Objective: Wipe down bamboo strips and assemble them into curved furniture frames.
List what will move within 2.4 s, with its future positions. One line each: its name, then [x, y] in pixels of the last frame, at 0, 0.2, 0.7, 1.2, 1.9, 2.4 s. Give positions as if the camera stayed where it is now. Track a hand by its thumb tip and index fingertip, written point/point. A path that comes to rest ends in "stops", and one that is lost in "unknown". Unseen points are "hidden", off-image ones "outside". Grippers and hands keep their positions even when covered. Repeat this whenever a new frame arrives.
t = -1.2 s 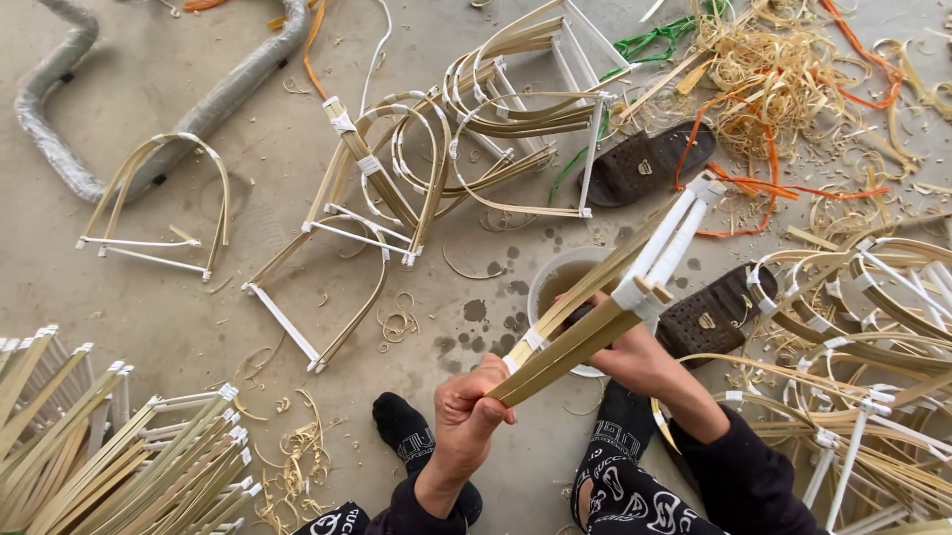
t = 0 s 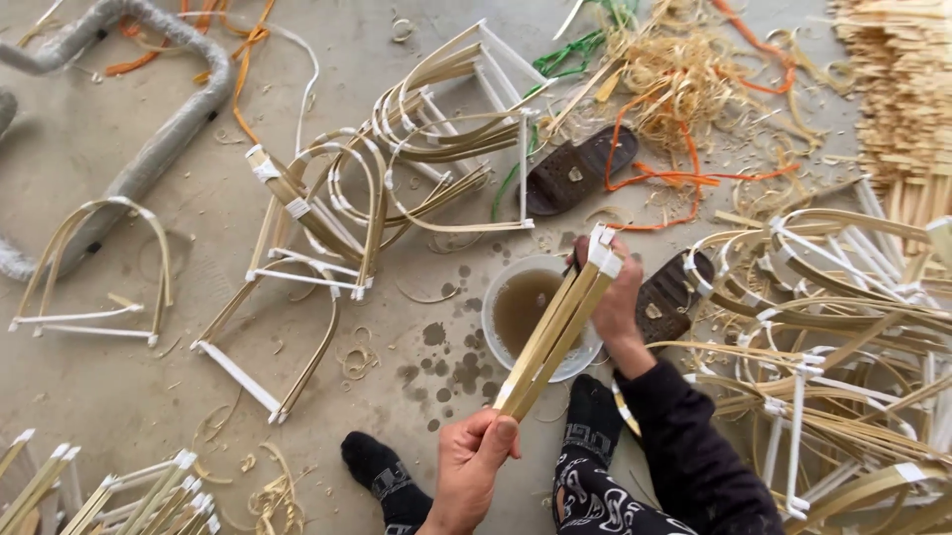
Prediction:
curved bamboo frame with white joints: [556, 327] [522, 325] [554, 339] hidden hidden hidden
dark green wiping cloth: [568, 299] [574, 297] [625, 327] [757, 335] [594, 337] [518, 344]
curved bamboo frame with white joints: [305, 213] [305, 213] [305, 213] [305, 213] [287, 250] [450, 286]
left hand: [505, 421]/[514, 454] [459, 404]/[471, 414] [419, 345]/[412, 307] [357, 261]/[340, 246] [285, 305]/[270, 272] [357, 428]/[372, 421]
right hand: [578, 241]/[574, 245] [563, 286]/[564, 283] [632, 299]/[623, 291] [806, 336]/[783, 313] [611, 315]/[588, 301] [547, 311]/[506, 305]

